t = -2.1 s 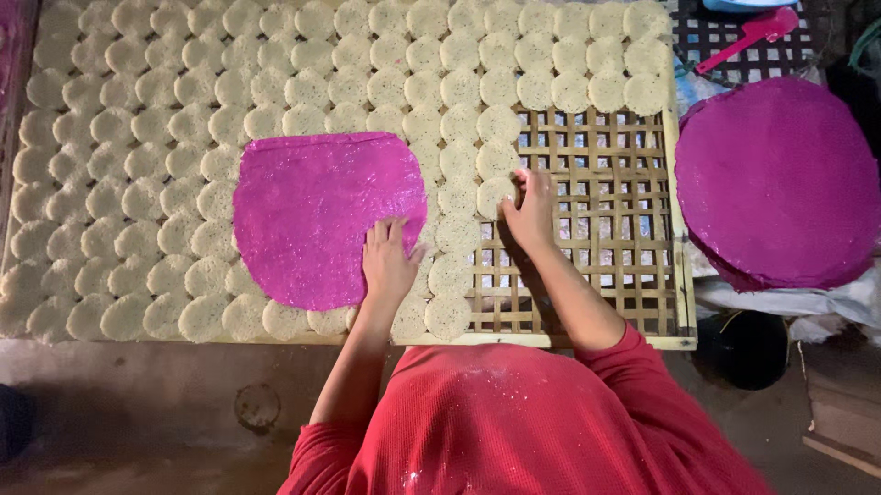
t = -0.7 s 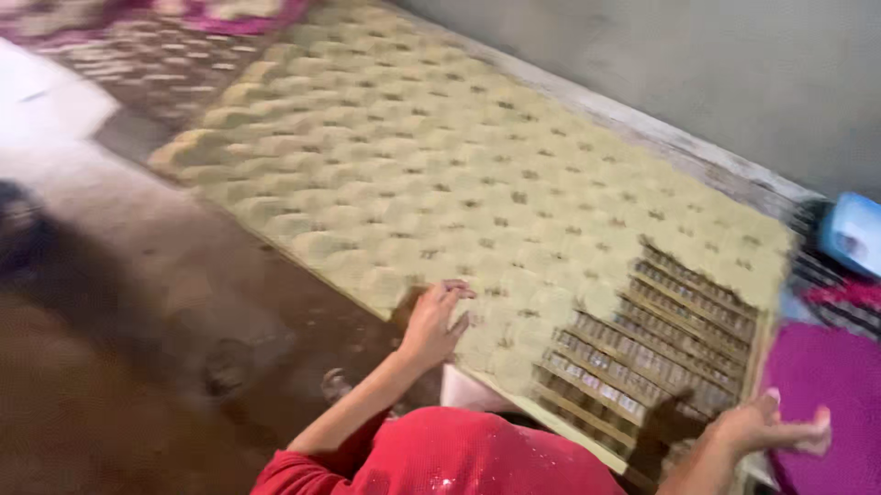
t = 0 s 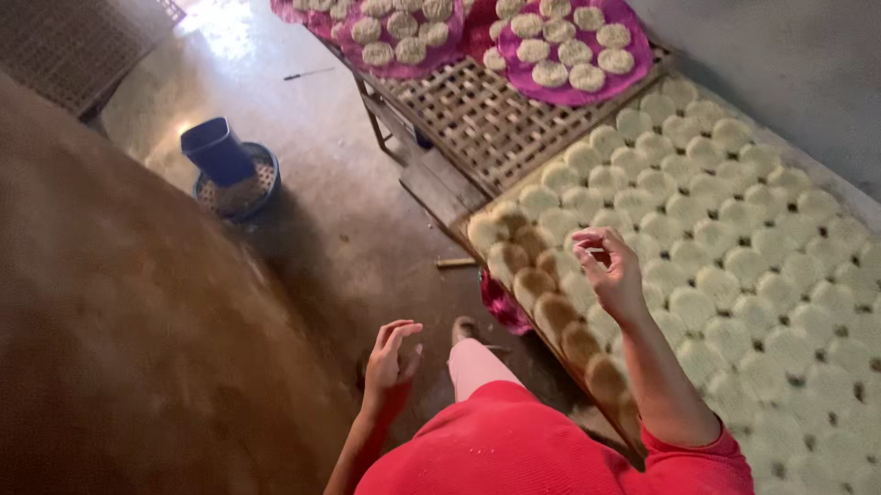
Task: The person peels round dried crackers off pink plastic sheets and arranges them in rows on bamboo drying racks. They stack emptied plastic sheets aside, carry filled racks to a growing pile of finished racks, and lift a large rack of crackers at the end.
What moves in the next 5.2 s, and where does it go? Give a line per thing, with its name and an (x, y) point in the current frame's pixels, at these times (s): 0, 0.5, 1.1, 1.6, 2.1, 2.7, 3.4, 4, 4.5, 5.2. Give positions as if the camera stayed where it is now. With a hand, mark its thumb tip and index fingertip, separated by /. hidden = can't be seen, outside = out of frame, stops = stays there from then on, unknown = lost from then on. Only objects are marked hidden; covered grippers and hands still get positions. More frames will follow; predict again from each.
magenta plastic sheet: (573, 48) outside outside outside outside outside outside outside outside hidden
dark pink plastic sheet: (493, 34) (493, 34) (493, 34) (493, 34) (493, 34) (493, 34) (493, 34) (521, 0) (505, 65) (473, 167)
dark pink plastic sheet: hidden outside outside outside outside outside outside outside outside (498, 38)
left hand: (418, 350)/(417, 328) (409, 168)/(415, 148) (493, 22)/(498, 25) outside outside outside outside outside outside/(476, 15) outside
right hand: (579, 248)/(576, 239) (514, 73)/(527, 58) (536, 63)/(535, 66) (571, 84)/(588, 94) (570, 35)/(577, 44) (625, 5)/(632, 15) (559, 88)/(560, 91) outside/(493, 0) (528, 90)/(537, 73) (477, 191)/(496, 213)

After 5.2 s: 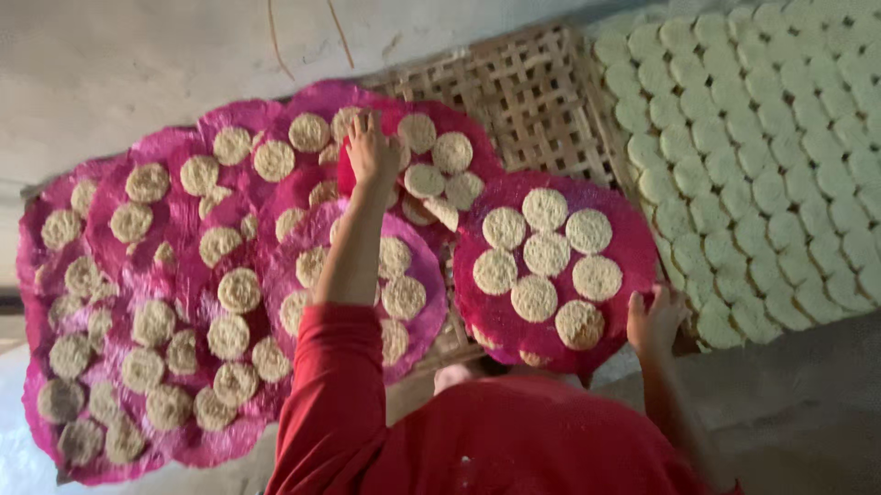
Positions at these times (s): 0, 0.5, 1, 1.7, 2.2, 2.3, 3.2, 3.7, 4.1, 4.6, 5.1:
magenta plastic sheet: hidden hidden (550, 291) (617, 298) outside outside outside outside stops
dark pink plastic sheet: (553, 269) (552, 258) (556, 275) (609, 285) outside outside outside outside stops
dark pink plastic sheet: (417, 165) (396, 137) (386, 147) (386, 147) hidden hidden hidden hidden hidden hidden hidden
round cracker: (545, 209) (545, 209) (534, 218) (541, 212) (856, 203) outside outside outside outside outside outside
round cracker: (588, 231) (588, 231) (577, 238) (577, 228) outside outside outside stops
round cracker: (597, 278) (597, 278) (586, 286) (586, 280) outside outside outside stops
round cracker: (504, 228) (504, 228) (493, 238) (504, 227) (811, 204) (858, 202) outside stops
round cracker: (494, 271) (494, 271) (489, 281) (509, 278) (840, 269) outside outside outside stops
round cracker: (546, 253) (546, 253) (537, 262) (544, 259) (863, 262) outside outside stops
round cracker: (534, 298) (534, 298) (524, 306) (529, 305) (831, 310) (875, 306) outside stops
round cracker: (580, 325) (580, 325) (569, 334) (571, 333) outside outside outside stops
left hand: (399, 133)/(374, 104) (337, 75)/(292, 66) (471, 270)/(464, 239) (496, 254)/(482, 226) (849, 240)/(851, 230) outside outside outside outside outside outside
right hand: (630, 287)/(658, 278) (636, 268)/(657, 265) (639, 274)/(645, 273) (662, 273)/(666, 268) outside outside outside outside outside outside outside

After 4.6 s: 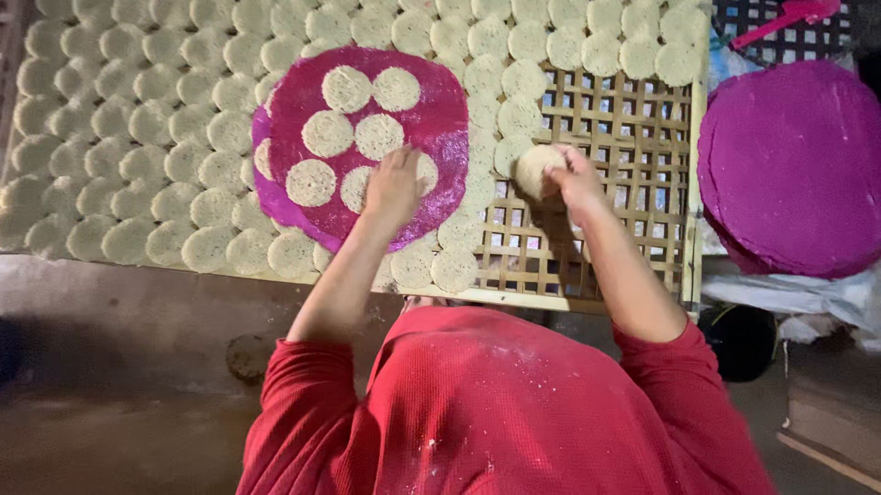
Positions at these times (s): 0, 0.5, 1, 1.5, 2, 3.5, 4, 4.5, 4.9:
round cracker: (540, 170) (506, 193) (521, 206) stops
round cracker: (418, 173) (418, 173) (515, 204) (499, 230) hidden (518, 252) stops
round cracker: (359, 188) (359, 188) (359, 188) (373, 187) (486, 249) (512, 294) stops
round cracker: (395, 89) (395, 89) (395, 89) (395, 89) (395, 89) (519, 122) (571, 97) (579, 101) (579, 101)
round cracker: (347, 88) (347, 88) (347, 88) (347, 88) (347, 88) (347, 88) (368, 103) (506, 109) (606, 106)
round cracker: (379, 136) (379, 136) (379, 136) (379, 136) (379, 136) (379, 136) (379, 136) (379, 136) (393, 159)
left hand: (432, 179)/(424, 145) (413, 171)/(413, 158) (420, 189)/(404, 163) (364, 181)/(357, 168) (483, 256)/(473, 231) (512, 127)/(500, 107) (365, 99)/(338, 86) (517, 119)/(504, 104) (398, 164)/(387, 134)
right hand: (540, 168)/(540, 148) (514, 195)/(521, 167) (519, 198)/(510, 185) (499, 226)/(502, 197) (500, 225)/(485, 233) (522, 113)/(518, 110) (580, 91)/(588, 72) (514, 95)/(504, 97) (617, 94)/(621, 83)

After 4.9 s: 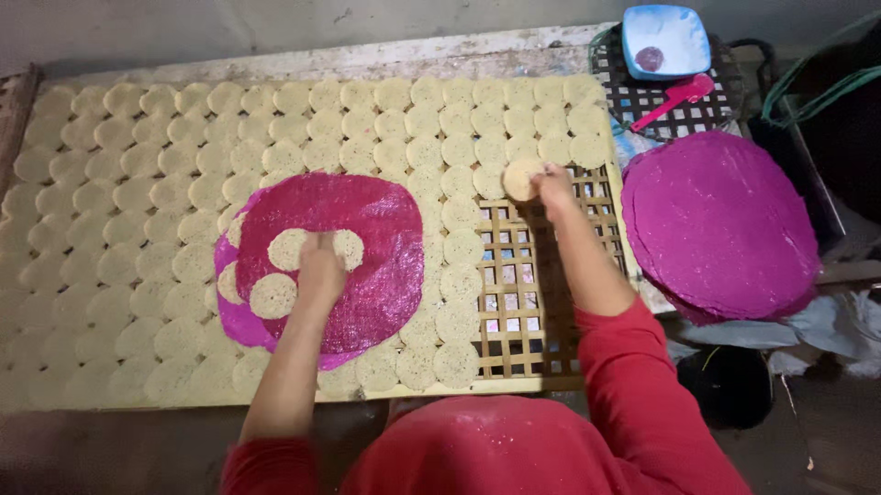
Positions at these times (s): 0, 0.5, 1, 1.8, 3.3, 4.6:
dark pink plastic sheet: (329, 263) (329, 263) (329, 263) (329, 263) (329, 263) (344, 242)
round cracker: (343, 249) (357, 231) (562, 180) (553, 180) stops
round cracker: (290, 249) (290, 249) (290, 249) (388, 224) (602, 178) (602, 178)
round cracker: (274, 296) (274, 296) (274, 296) (274, 296) (293, 275) (440, 247)
left hand: (343, 253)/(330, 229) (379, 238)/(368, 227) (302, 257)/(271, 240) (405, 233)/(396, 223) (275, 250)/(252, 241) (289, 274)/(278, 266)
right hand: (527, 169)/(529, 160) (492, 192)/(493, 188) (564, 170)/(565, 159) (487, 203)/(476, 209) (439, 215)/(439, 203) (450, 244)/(450, 245)

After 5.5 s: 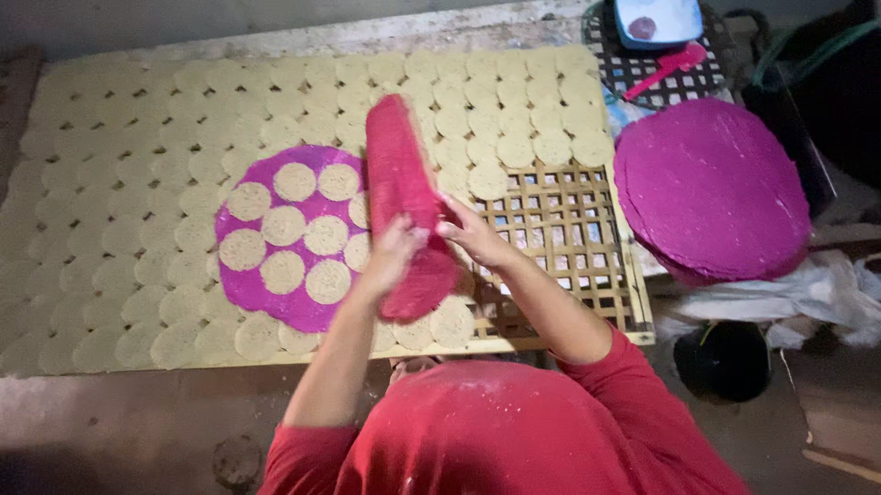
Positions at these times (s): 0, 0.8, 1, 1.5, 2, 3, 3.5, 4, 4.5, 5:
dark pink plastic sheet: (406, 209) (719, 166) (701, 174) stops
round cracker: hidden (373, 201) (373, 201) (382, 185) (489, 211) (482, 203) stops
round cracker: (337, 182) (337, 182) (337, 182) (337, 182) (336, 174) (482, 241) stops
round cracker: (359, 252) (359, 252) (359, 252) (359, 252) (359, 252) (360, 247) (398, 253) (481, 281) (483, 271) (483, 271)
round cracker: (328, 281) (328, 281) (328, 281) (328, 281) (328, 281) (328, 281) (328, 281) (324, 273) (367, 276) (479, 320)
left hand: (423, 234)/(423, 224) (368, 243)/(366, 228) (355, 204)/(342, 188) (395, 193)/(391, 193) (344, 170)/(320, 148) (354, 242)/(345, 219) (412, 260)/(409, 250) (322, 282)/(304, 262) (378, 283)/(374, 279) (327, 219)/(323, 198)
right hand: (446, 220)/(444, 195) (793, 183)/(798, 195) (759, 186)/(804, 196) (456, 214)/(451, 210) (498, 209)/(502, 191) (493, 239)/(493, 221) (465, 247)/(455, 246) (492, 277)/(492, 257) (472, 280)/(466, 274) (489, 319)/(489, 305)

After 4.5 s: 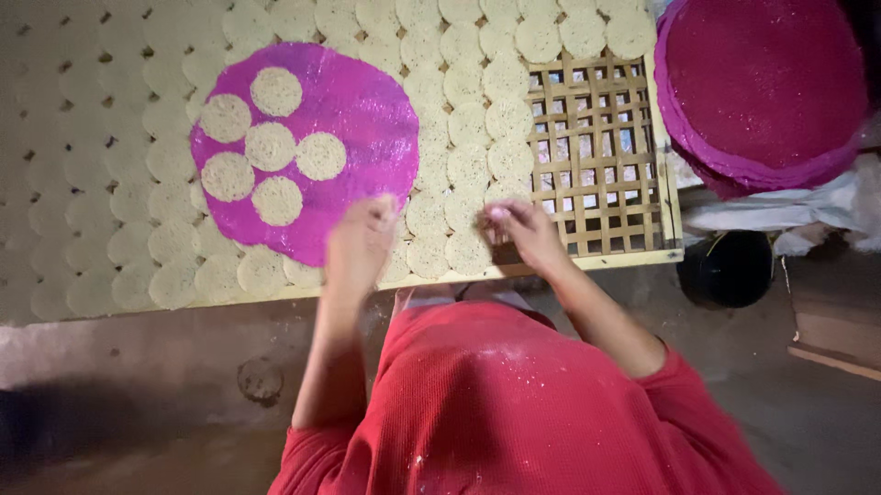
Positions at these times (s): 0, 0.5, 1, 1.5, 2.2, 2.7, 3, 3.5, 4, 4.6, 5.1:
round cracker: (383, 213) (502, 253) (506, 249) stops
round cracker: (321, 155) (324, 156) (354, 160) (549, 91) (544, 75) (548, 84) stops
round cracker: (275, 91) (275, 91) (275, 91) (275, 91) (275, 91) (332, 62) (508, 101) (587, 80) stops
round cracker: (270, 146) (270, 146) (270, 146) (270, 146) (270, 146) (270, 146) (270, 146) (277, 150) (479, 150) (623, 77) (625, 65)
round cracker: (227, 176) (227, 176) (227, 176) (227, 176) (227, 176) (227, 176) (227, 176) (227, 176) (227, 176) (237, 177) (237, 208)
left hand: (396, 221)/(389, 216) (328, 147)/(320, 121) (368, 167)/(365, 152) (301, 94)/(256, 73) (255, 85)/(243, 75) (345, 62)/(337, 55) (429, 130)/(424, 111) (270, 151)/(244, 130) (466, 157)/(459, 149) (238, 168)/(203, 162) (273, 188)/(258, 186)
right hand: (498, 213)/(490, 205) (513, 252)/(512, 237) (501, 227)/(494, 213) (557, 90)/(554, 77) (557, 88)/(569, 63) (470, 104)/(463, 100) (531, 83)/(526, 74) (592, 79)/(605, 53) (488, 130)/(473, 133) (625, 78)/(644, 45) (489, 133)/(485, 112)

